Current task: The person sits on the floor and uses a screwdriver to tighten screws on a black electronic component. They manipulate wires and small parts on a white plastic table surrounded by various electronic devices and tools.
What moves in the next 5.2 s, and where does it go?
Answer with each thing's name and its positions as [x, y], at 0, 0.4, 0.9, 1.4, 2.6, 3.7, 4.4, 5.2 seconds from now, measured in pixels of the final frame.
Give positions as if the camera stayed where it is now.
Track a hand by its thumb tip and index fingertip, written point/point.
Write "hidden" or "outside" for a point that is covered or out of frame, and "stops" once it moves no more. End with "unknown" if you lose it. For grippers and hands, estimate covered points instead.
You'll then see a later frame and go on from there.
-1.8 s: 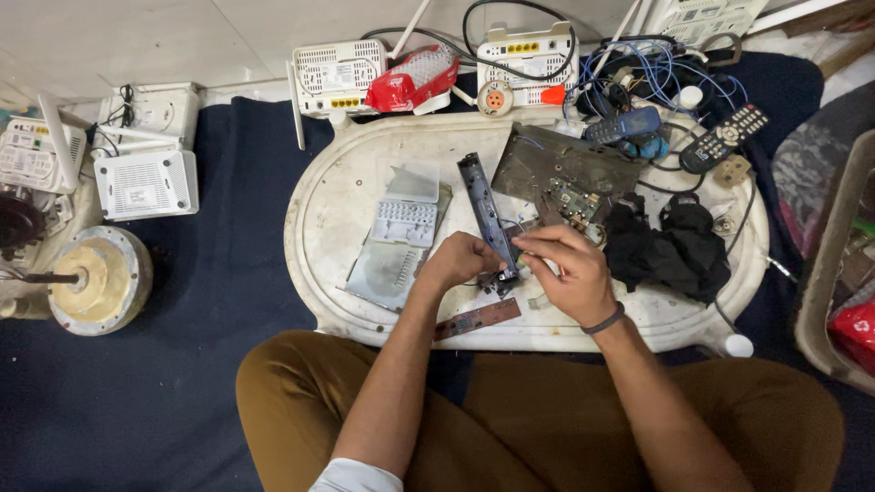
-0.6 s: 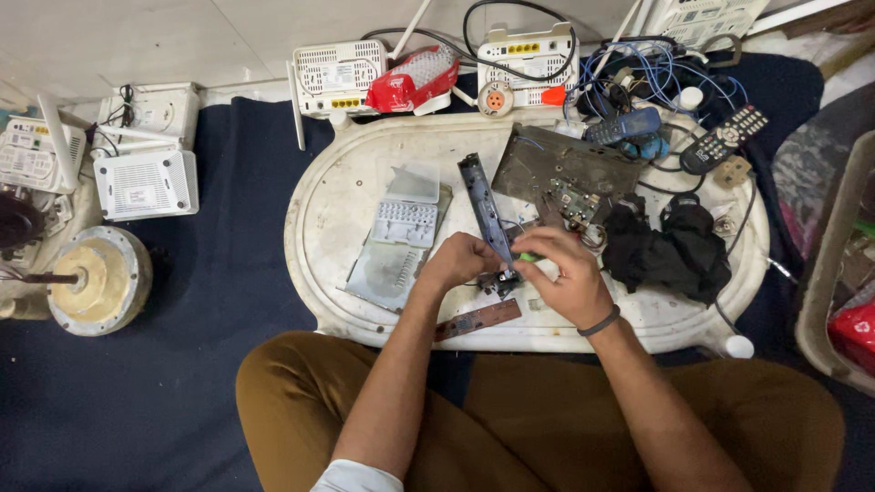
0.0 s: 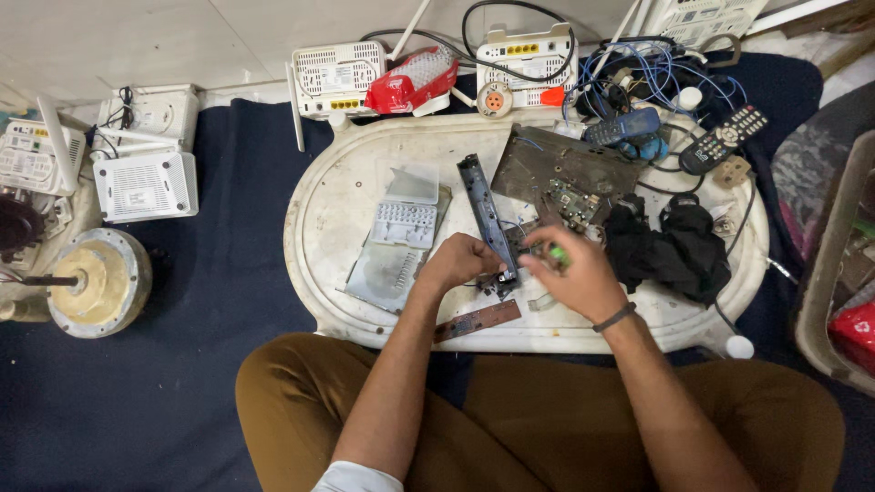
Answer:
green-handled screwdriver: [552, 254] [530, 274] [530, 274] [537, 269] [545, 271] [571, 250] [578, 233] [567, 237]
small metal screwdriver bit: hidden hidden hidden hidden hidden [548, 289] [500, 249] [453, 209]
left hand: [502, 270]/[493, 270] [502, 270]/[496, 269] [501, 269]/[496, 268] [503, 273]/[497, 270] [500, 270]/[494, 272] [503, 251]/[497, 247] [529, 269]/[525, 271] [457, 213]/[451, 201]
right hand: [526, 264]/[530, 246] [513, 283]/[519, 271] [516, 279]/[515, 268] [518, 272]/[520, 266] [528, 279]/[532, 270] [572, 232]/[567, 211] [582, 224]/[596, 191] [567, 228]/[576, 202]

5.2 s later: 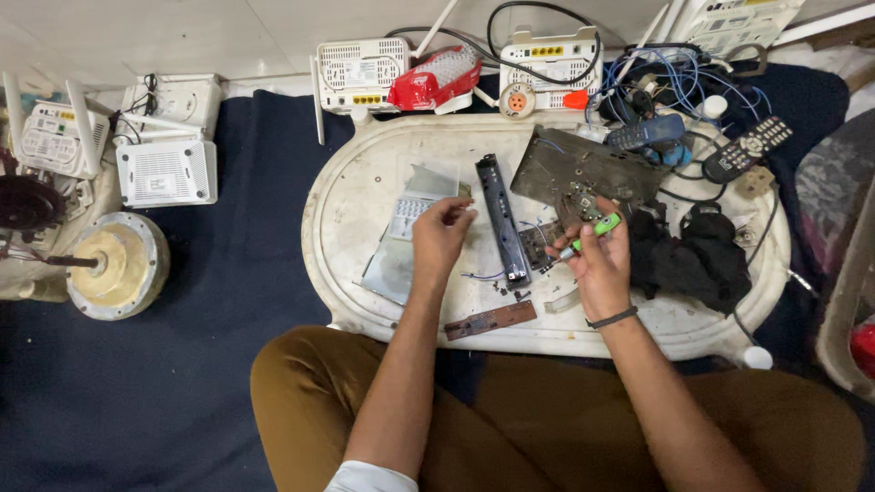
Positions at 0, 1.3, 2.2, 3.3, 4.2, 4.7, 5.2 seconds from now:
left hand: [473, 210]/[467, 198] [442, 212]/[438, 211] [442, 217]/[440, 214] [436, 216]/[440, 207] [431, 219]/[444, 209] [434, 217]/[444, 208] [440, 214]/[442, 206]

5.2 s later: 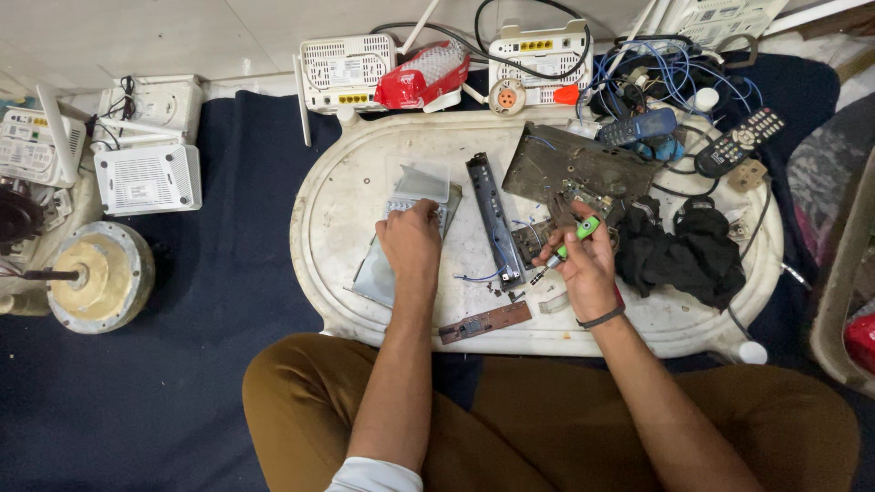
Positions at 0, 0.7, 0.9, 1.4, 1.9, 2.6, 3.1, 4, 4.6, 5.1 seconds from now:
green-handled screwdriver: [569, 245] [570, 244] [570, 244] [589, 238] [588, 240] [592, 239] [590, 236] [593, 242] [596, 239] [598, 234]
left hand: [432, 216]/[433, 208] [431, 214]/[431, 207] [426, 208]/[427, 201] [509, 230]/[513, 220] [521, 238]/[525, 229] [518, 235]/[521, 227] [513, 235]/[515, 228] [487, 285]/[479, 277] [476, 265]/[466, 269] [508, 264]/[508, 256]
right hand: [570, 234]/[574, 205] [570, 234]/[574, 205] [572, 233]/[576, 205] [590, 229]/[609, 223] [585, 231]/[606, 226] [590, 228]/[613, 225] [591, 228]/[613, 224] [595, 231]/[617, 227] [598, 228]/[619, 225] [595, 223]/[616, 218]

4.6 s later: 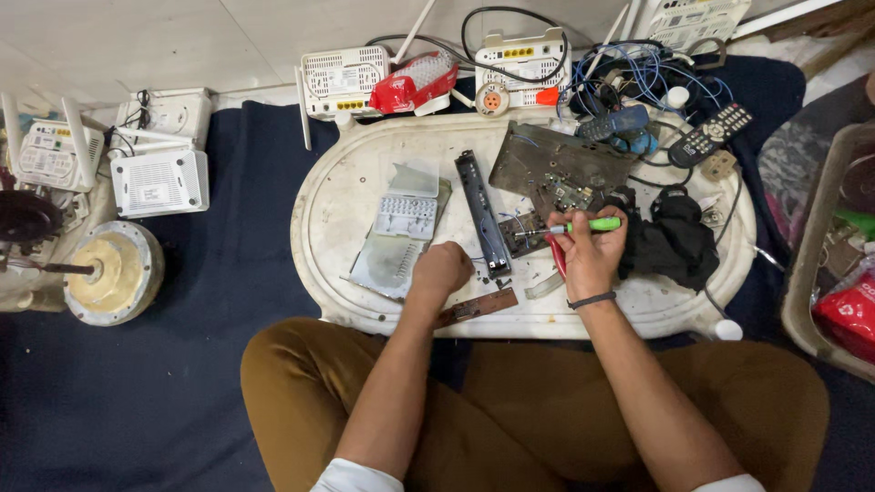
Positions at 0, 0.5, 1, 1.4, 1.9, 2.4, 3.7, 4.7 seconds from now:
green-handled screwdriver: [577, 227] [579, 222] [561, 226] [563, 226] [576, 221] [581, 223] [580, 226] [543, 243]
left hand: [467, 258]/[457, 262] [495, 252]/[495, 245] [494, 257]/[501, 248] [503, 252]/[507, 237] [509, 245]/[510, 228] [514, 242]/[512, 226] [516, 242]/[517, 222] [479, 271]/[474, 258]
right hand: [578, 216]/[598, 213] [575, 211]/[595, 207] [553, 218]/[569, 207] [555, 218]/[576, 204] [571, 213]/[590, 203] [581, 214]/[601, 206] [578, 212]/[597, 212] [516, 249]/[532, 231]

